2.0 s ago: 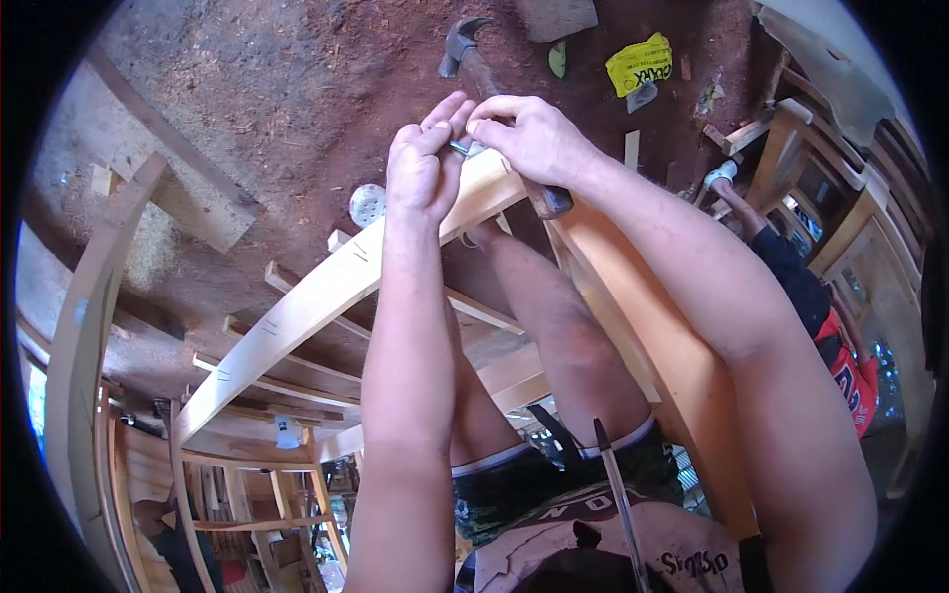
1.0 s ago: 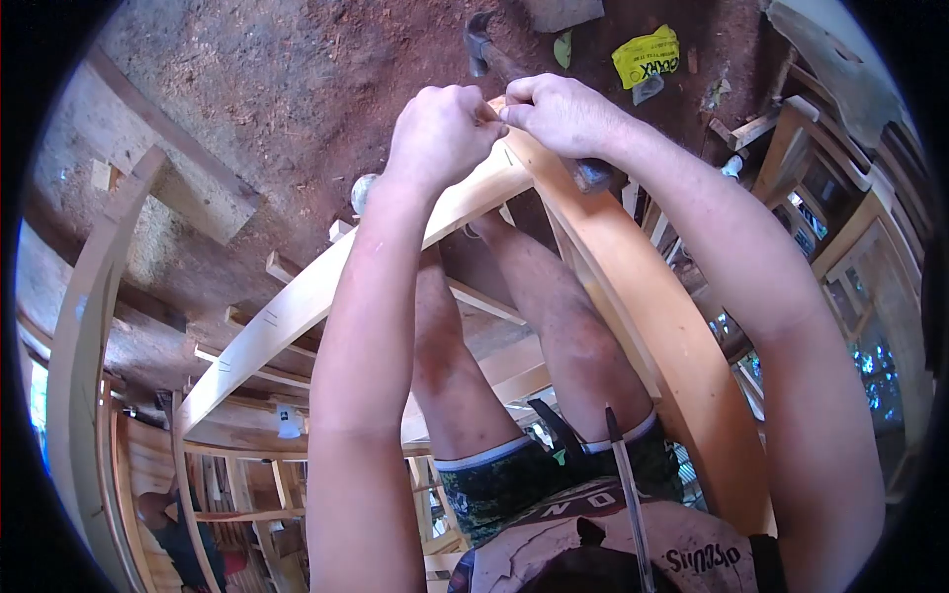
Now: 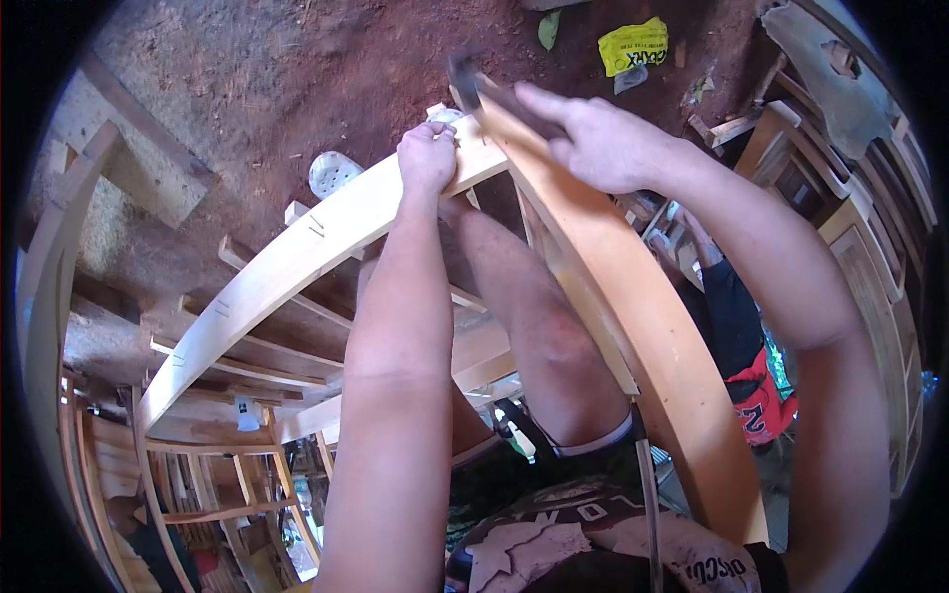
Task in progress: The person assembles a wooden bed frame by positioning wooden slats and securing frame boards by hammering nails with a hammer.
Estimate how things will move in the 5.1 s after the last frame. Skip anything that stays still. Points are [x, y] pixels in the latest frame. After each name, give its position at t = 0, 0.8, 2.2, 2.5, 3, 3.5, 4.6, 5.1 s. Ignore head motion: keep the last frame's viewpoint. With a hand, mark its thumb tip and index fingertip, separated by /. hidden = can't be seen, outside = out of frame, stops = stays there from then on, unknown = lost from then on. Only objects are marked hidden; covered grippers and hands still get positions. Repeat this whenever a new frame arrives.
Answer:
claw hammer with dark wooden handle: [531, 126] [547, 95] [541, 95] [540, 96] [538, 100] [518, 70] [520, 75] [472, 82]
steel nail: [457, 141] [476, 129] [475, 128] [475, 130] [475, 132] [475, 130] [474, 128] hidden
left hand: [448, 130]/[444, 132] [472, 122]/[470, 123] [473, 121]/[471, 122] [473, 119]/[471, 122] [473, 124]/[470, 125] [473, 123]/[471, 124] [430, 133]/[423, 135] [336, 309]/[350, 314]
right hand: [562, 141]/[531, 86] [565, 117]/[537, 63] [552, 106]/[522, 64] [551, 106]/[521, 62] [545, 107]/[516, 67] [519, 70]/[496, 29] [514, 72]/[488, 26] [487, 105]/[487, 58]

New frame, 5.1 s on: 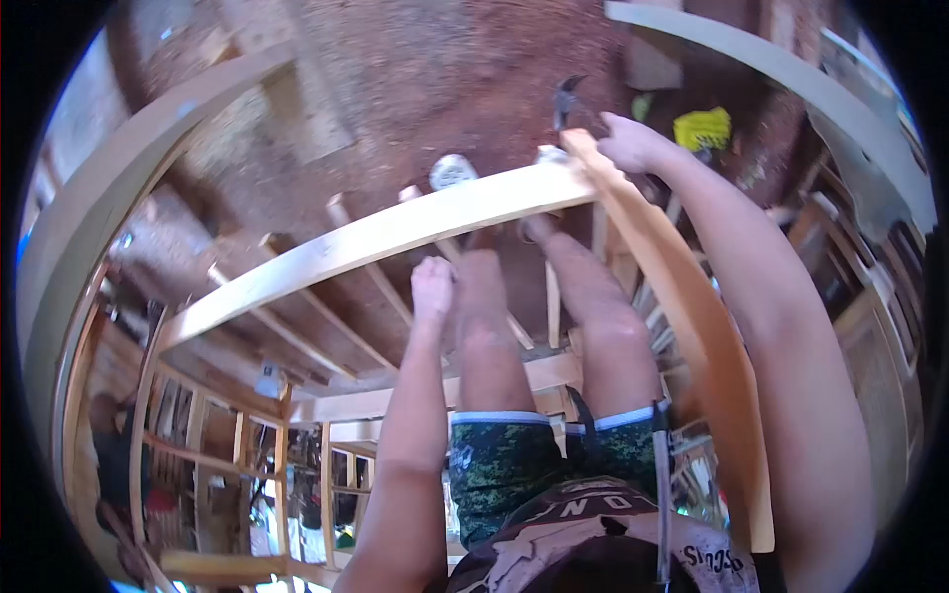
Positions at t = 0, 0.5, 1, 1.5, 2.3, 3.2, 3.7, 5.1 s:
claw hammer with dark wooden handle: [596, 126] [543, 263] [579, 304] [581, 281] [537, 352] [406, 574] outside [545, 542]
left hand: [446, 265]/[454, 275] [439, 365]/[436, 364] [473, 427]/[471, 425] [491, 409]/[490, 406] [430, 416]/[433, 416] [405, 517]/[400, 514] [429, 592]/outside [513, 556]/[513, 551]
right hand: [604, 142]/[606, 113] [510, 304]/[503, 274] [569, 245]/[573, 265] [571, 238]/[572, 255] [513, 328]/[522, 339] [402, 574]/[403, 565] outside [528, 543]/[532, 536]

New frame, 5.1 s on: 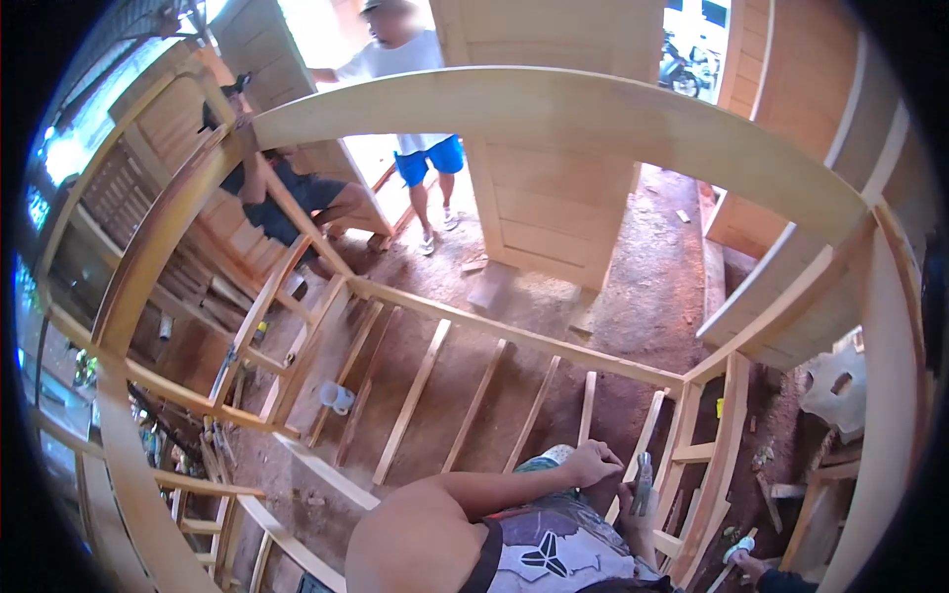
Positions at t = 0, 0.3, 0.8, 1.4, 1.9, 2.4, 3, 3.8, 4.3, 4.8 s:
claw hammer with dark wooden handle: [642, 492] [655, 491] [596, 566] outside [630, 539] [554, 478] [572, 485] [566, 503] [599, 508] [611, 505]
left hand: [617, 468]/[616, 465] [636, 460]/[635, 460] [651, 454]/[650, 456] [639, 472]/[634, 470] [654, 536]/[636, 535] [563, 472]/[557, 477] [583, 481]/[576, 483] [574, 504]/[569, 504] [612, 505]/[606, 509] [622, 501]/[615, 506]
right hand: [623, 488]/[625, 491] [640, 483]/[643, 488] [590, 562]/[596, 557] [516, 588]/[512, 590] [632, 533]/[629, 530] outside outside outside outside outside

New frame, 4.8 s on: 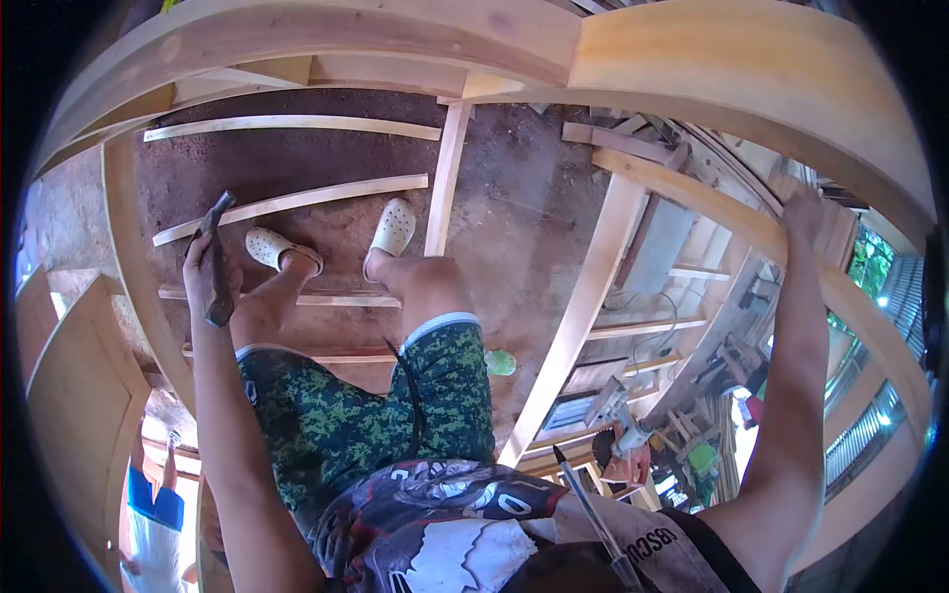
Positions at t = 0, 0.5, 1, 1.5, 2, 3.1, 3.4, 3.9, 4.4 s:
claw hammer with dark wooden handle: [216, 259] [265, 308] [349, 396] [264, 379] [263, 374] [354, 350] [447, 358] [505, 318] [508, 265]
steel nail: hidden hidden hidden hidden [244, 314] [367, 286] [472, 306] [538, 286] [539, 246]
dark brown wooden strips: [737, 168] [706, 159] [706, 159] hidden hidden hidden hidden hidden hidden
left hand: [205, 234]/[213, 253] [262, 283]/[273, 281] [350, 377]/[351, 366] [212, 313]/[215, 305] [234, 315]/[241, 314] [355, 274]/[356, 262] [474, 296]/[477, 293] [551, 281]/[549, 280] [550, 241]/[548, 240]
right hand: [782, 200]/[786, 197] [551, 301]/[547, 293] [373, 353]/[367, 358] [247, 331]/[257, 327] [252, 339]/[251, 338] [377, 307]/[379, 320] [474, 316]/[470, 329] [529, 289]/[527, 293] [533, 246]/[528, 248]

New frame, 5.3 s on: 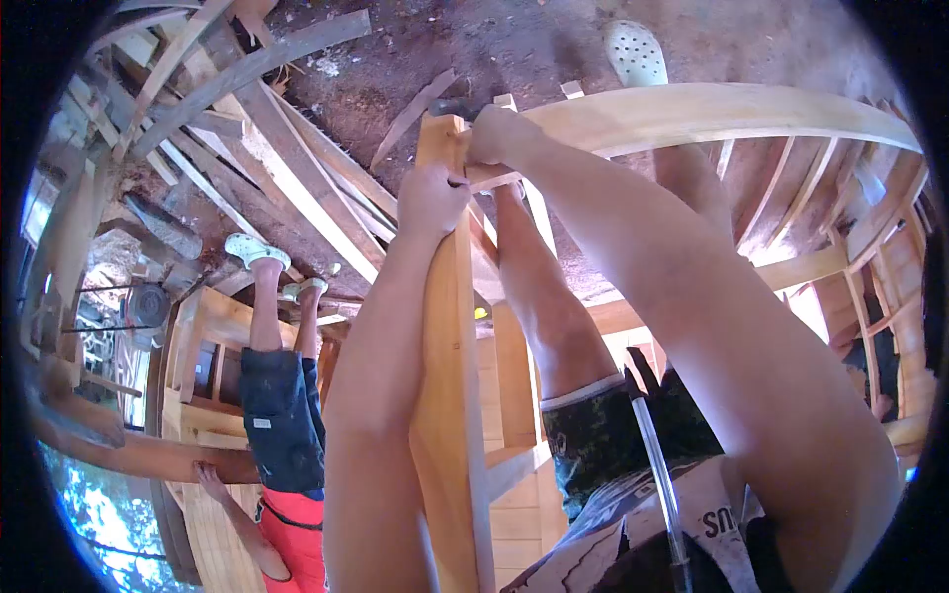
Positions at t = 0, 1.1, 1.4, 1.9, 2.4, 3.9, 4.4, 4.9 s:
claw hammer with dark wooden handle: [497, 133] [489, 134] [490, 135] [497, 143] [506, 154] [489, 139] [465, 96] [482, 140]
steel nail: [464, 178] [464, 172] [465, 175] [463, 176] [464, 171] [446, 147] stops
left hand: [468, 185]/[460, 180] [471, 181]/[461, 176] [471, 180]/[461, 177] [465, 177]/[457, 175] [468, 174]/[459, 168] [451, 150]/[445, 152] stops
right hand: [485, 153]/[488, 146] [473, 147]/[483, 138] [473, 150]/[479, 141] [469, 150]/[481, 143] [471, 148]/[482, 141] [509, 168]/[524, 148] [488, 160]/[510, 138] [500, 178]/[528, 164]

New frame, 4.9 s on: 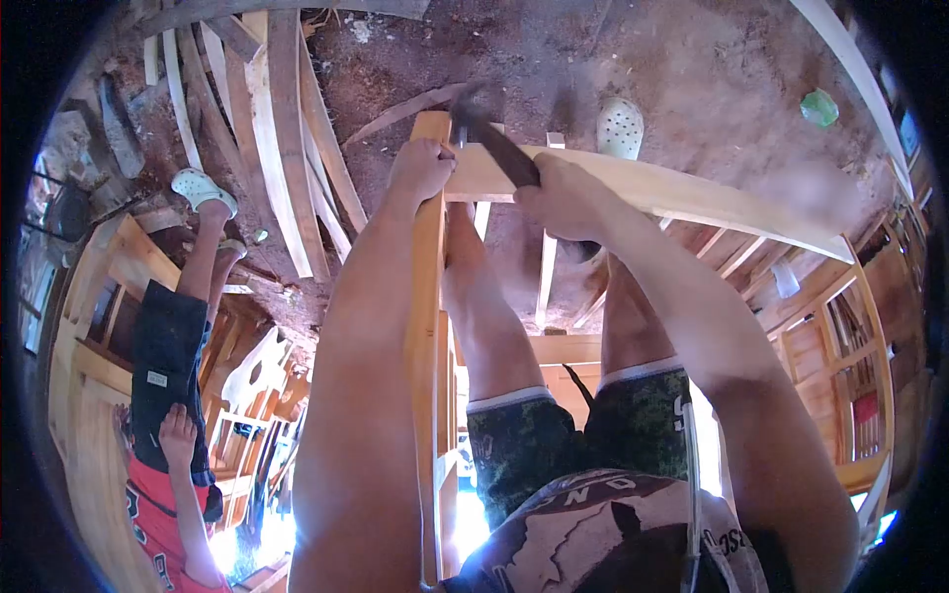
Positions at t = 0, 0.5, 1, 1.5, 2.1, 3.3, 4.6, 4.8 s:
claw hammer with dark wooden handle: [516, 163] [505, 162] [516, 140] [541, 120] [530, 141] [533, 139] [529, 111] [522, 144]
steel nail: hidden hidden [482, 163] [504, 139] hidden [458, 147] stops
left hand: [451, 158]/[445, 156] [404, 148]/[418, 151] [481, 143]/[487, 96] [425, 128]/[437, 122] [404, 135]/[402, 129] [460, 151]/[454, 149] stops
right hand: [522, 201]/[542, 197] [519, 187]/[533, 179] [497, 164]/[492, 156] [518, 144]/[522, 149] [537, 186]/[546, 120] [538, 167]/[556, 163] [529, 130]/[548, 138] [527, 149]/[549, 149]

